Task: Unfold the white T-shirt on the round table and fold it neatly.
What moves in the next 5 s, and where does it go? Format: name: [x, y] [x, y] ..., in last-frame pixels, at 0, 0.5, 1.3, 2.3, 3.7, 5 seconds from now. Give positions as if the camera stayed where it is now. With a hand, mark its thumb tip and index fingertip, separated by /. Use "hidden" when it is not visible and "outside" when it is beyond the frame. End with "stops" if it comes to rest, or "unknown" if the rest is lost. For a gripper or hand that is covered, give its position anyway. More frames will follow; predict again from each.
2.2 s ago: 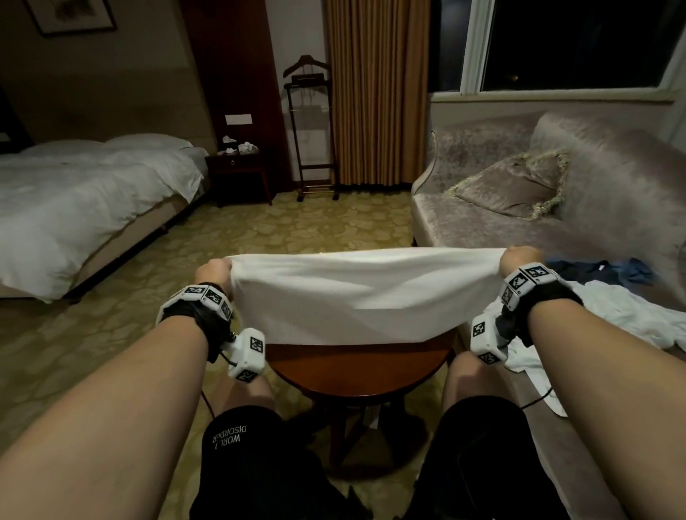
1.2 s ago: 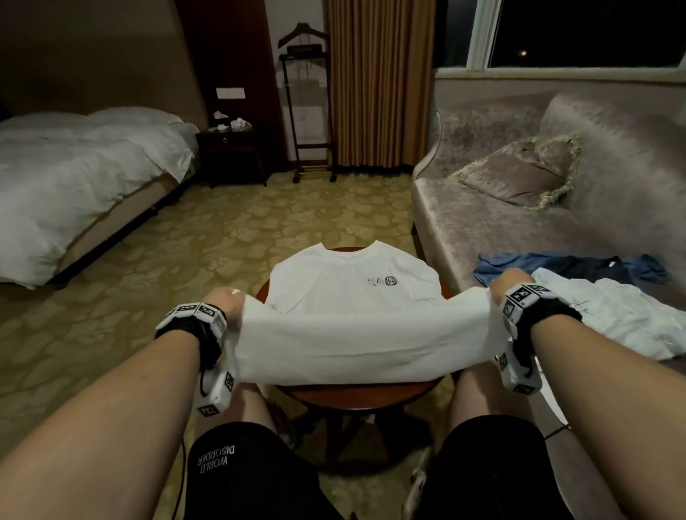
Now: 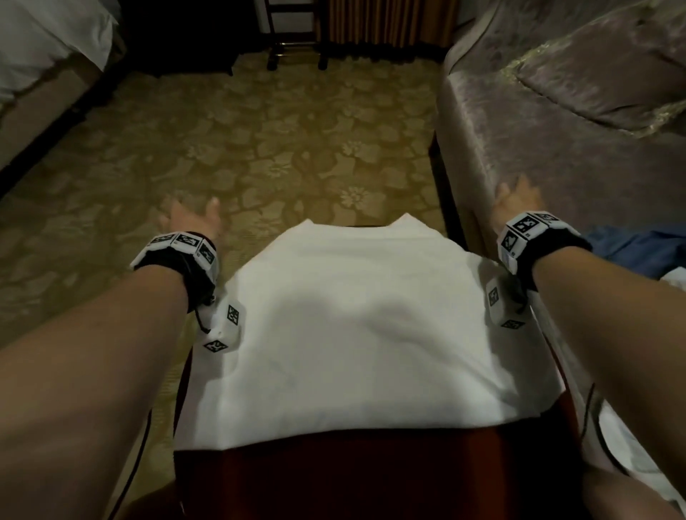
white T-shirt with small round logo: [370, 335] [366, 309] [360, 328] [354, 328] [360, 329] [367, 333]
left hand: [216, 202]/[173, 204] [302, 340]/[283, 313] [383, 440]/[325, 361] [404, 453]/[344, 368] [404, 452]/[344, 367] [231, 426]/[172, 388]
right hand: [505, 185]/[519, 179] [447, 320]/[449, 311] [545, 396]/[540, 388] [570, 365]/[556, 364] [561, 372]/[560, 391] [389, 483]/[422, 373]

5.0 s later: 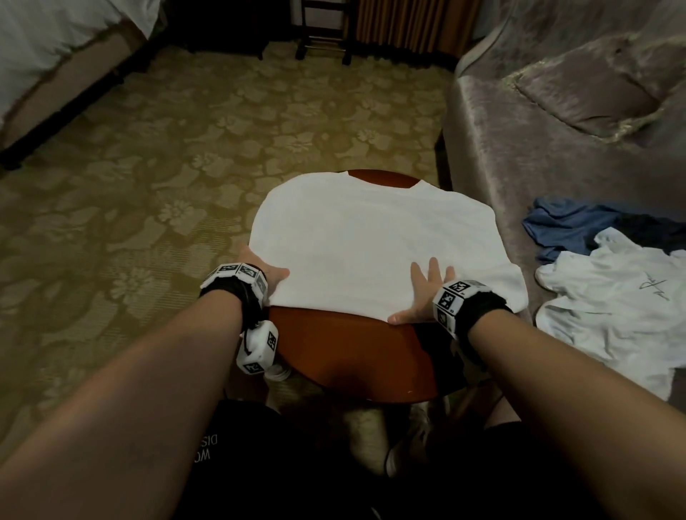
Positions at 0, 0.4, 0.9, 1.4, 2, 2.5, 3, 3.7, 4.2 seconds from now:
white T-shirt with small round logo: [375, 247] [377, 247] [388, 249] [382, 249] [364, 245] [418, 255] [441, 253] [409, 256] [388, 254]
left hand: [284, 272]/[242, 248] [292, 258]/[264, 220] [299, 252]/[271, 230] [293, 260]/[287, 244] [294, 236]/[285, 213] [403, 213]/[384, 182] [445, 238]/[450, 233] [400, 314]/[384, 250] [360, 314]/[355, 245]
right hand: [386, 319]/[415, 265] [402, 280]/[449, 255] [410, 287]/[455, 261] [401, 284]/[442, 249] [377, 267]/[398, 258] [473, 261]/[471, 272] [487, 231]/[466, 262] [463, 242]/[459, 247] [440, 247]/[460, 220]

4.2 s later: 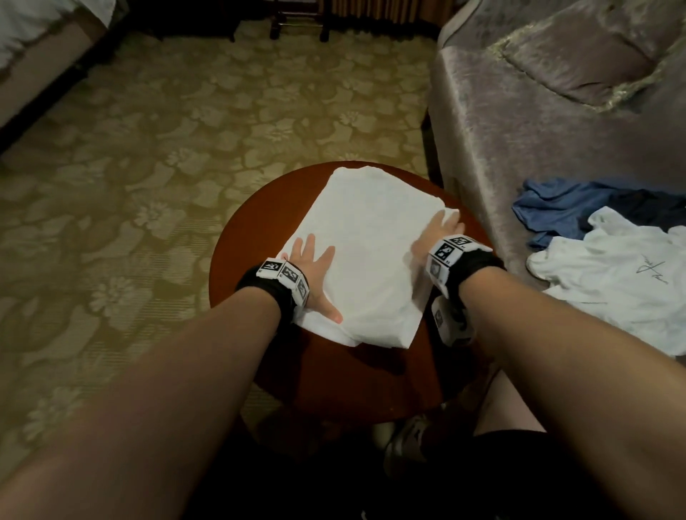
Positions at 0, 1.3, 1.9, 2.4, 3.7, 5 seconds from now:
white T-shirt with small round logo: [367, 255] [376, 286] [353, 272] [342, 266] [425, 259] [389, 264]
left hand: [338, 323]/[331, 247] [319, 294]/[309, 247] [298, 286]/[270, 227] [284, 272]/[272, 231] [410, 275]/[373, 242] [341, 283]/[324, 224]
right hand: [422, 244]/[442, 213] [400, 293]/[436, 260] [384, 289]/[406, 262] [370, 298]/[394, 248] [429, 259]/[426, 264] [417, 265]/[456, 242]

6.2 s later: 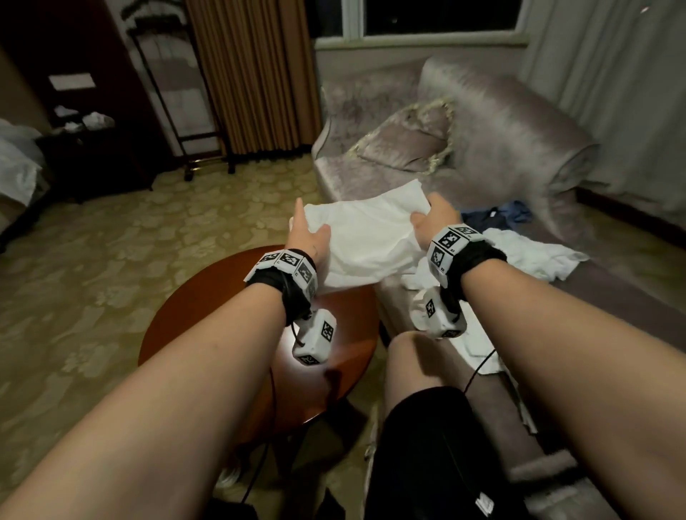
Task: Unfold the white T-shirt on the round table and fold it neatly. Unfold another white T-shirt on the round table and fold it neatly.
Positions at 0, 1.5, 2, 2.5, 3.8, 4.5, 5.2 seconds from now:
white T-shirt with small round logo: [367, 236] outside [414, 304] stops
white T-shirt with signature print: [520, 259] [520, 259] [520, 259] [520, 259] [383, 202] [134, 218] [246, 225]
left hand: [324, 226]/[300, 198] [580, 386]/[551, 347] [506, 283]/[480, 279] [397, 267]/[388, 279] [325, 157]/[292, 138] [109, 155]/[114, 151] [268, 183]/[259, 192]
right hand: [420, 213]/[422, 211] [569, 346]/[602, 342] [556, 283]/[563, 296] [445, 303]/[453, 303] [368, 59]/[356, 56] [185, 72]/[165, 68] [258, 114]/[244, 110]

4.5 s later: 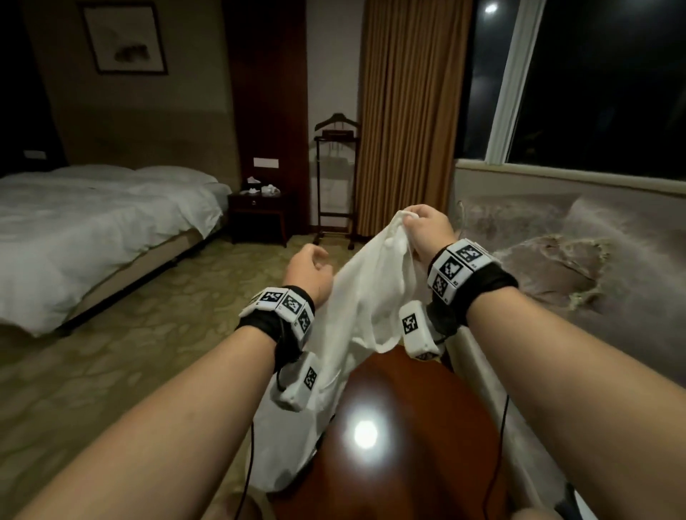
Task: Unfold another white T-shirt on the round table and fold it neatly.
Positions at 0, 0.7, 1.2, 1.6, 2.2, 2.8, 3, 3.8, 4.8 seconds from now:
white T-shirt with signature print: [343, 327] [406, 355] [385, 376] [389, 376] [394, 389] [398, 384] [396, 395] [383, 384] [416, 316]
left hand: [328, 264]/[330, 260] [434, 311]/[421, 314] [381, 276]/[381, 291] [371, 273]/[377, 278] [390, 272]/[395, 277] [353, 337]/[360, 341] [408, 339]/[395, 327] [397, 259]/[405, 267] [375, 167]/[356, 158]
right hand: [405, 219]/[394, 216] [445, 254]/[436, 250] [456, 299]/[452, 276] [480, 305]/[470, 312] [422, 330]/[438, 336] [485, 283]/[482, 294] [452, 282]/[448, 292] [417, 342]/[425, 347] [521, 145]/[515, 155]

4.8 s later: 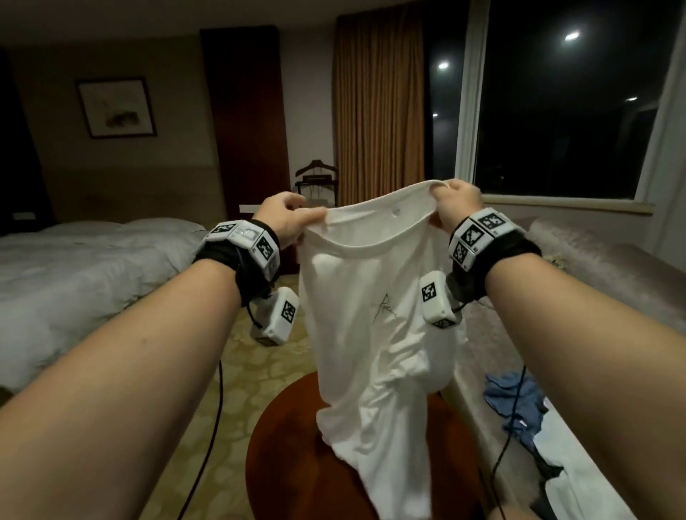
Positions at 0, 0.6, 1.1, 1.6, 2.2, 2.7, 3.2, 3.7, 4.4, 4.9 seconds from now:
white T-shirt with signature print: [375, 327] [363, 366] [376, 382] [379, 398] [375, 386] [363, 307] [344, 363] [362, 473] [364, 489] [355, 474]
left hand: [323, 209]/[311, 203] [280, 232]/[278, 238] [311, 270]/[307, 282] [322, 266]/[324, 267] [302, 272]/[308, 279] [278, 133]/[263, 122] [285, 208]/[282, 228] [318, 374]/[309, 373] [286, 421]/[268, 423] [250, 401]/[244, 409]
right hand: [432, 185]/[427, 193] [426, 267]/[425, 272] [425, 278]/[432, 290] [394, 313]/[391, 314] [436, 273]/[437, 277] [496, 104]/[489, 114] [443, 176]/[442, 190] [392, 358]/[404, 367] [324, 437]/[338, 420] [338, 441]/[347, 401]

